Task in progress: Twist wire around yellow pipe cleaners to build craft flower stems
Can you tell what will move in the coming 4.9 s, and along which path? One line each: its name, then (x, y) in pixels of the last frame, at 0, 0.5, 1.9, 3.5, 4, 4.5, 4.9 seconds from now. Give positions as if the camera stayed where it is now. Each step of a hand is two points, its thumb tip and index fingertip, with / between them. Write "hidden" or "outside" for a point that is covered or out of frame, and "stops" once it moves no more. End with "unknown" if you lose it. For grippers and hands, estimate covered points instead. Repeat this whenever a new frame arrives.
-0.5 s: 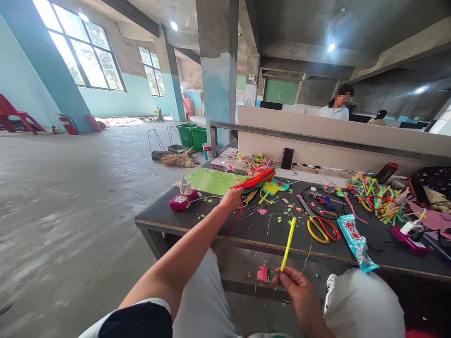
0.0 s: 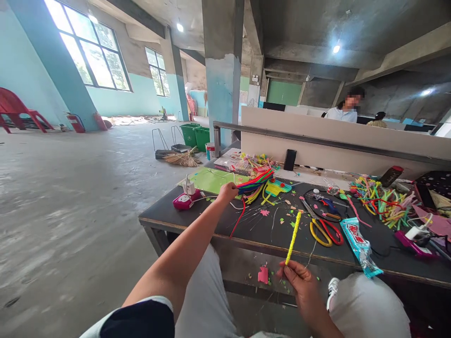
yellow pipe cleaner stem with wire: (293, 238) (295, 241) (297, 246) (298, 247) (300, 247) (308, 250) (316, 254)
long green pipe cleaners: hidden hidden hidden (253, 150) (199, 110) (331, 180) (367, 220)
left hand: (240, 191)/(237, 187) (253, 178)/(254, 174) unknown
right hand: (285, 268)/(279, 265) (288, 271)/(282, 268) (291, 274)/(285, 274) (292, 274)/(286, 275) (293, 274)/(288, 274) (299, 277)/(293, 278) (306, 278)/(301, 276)

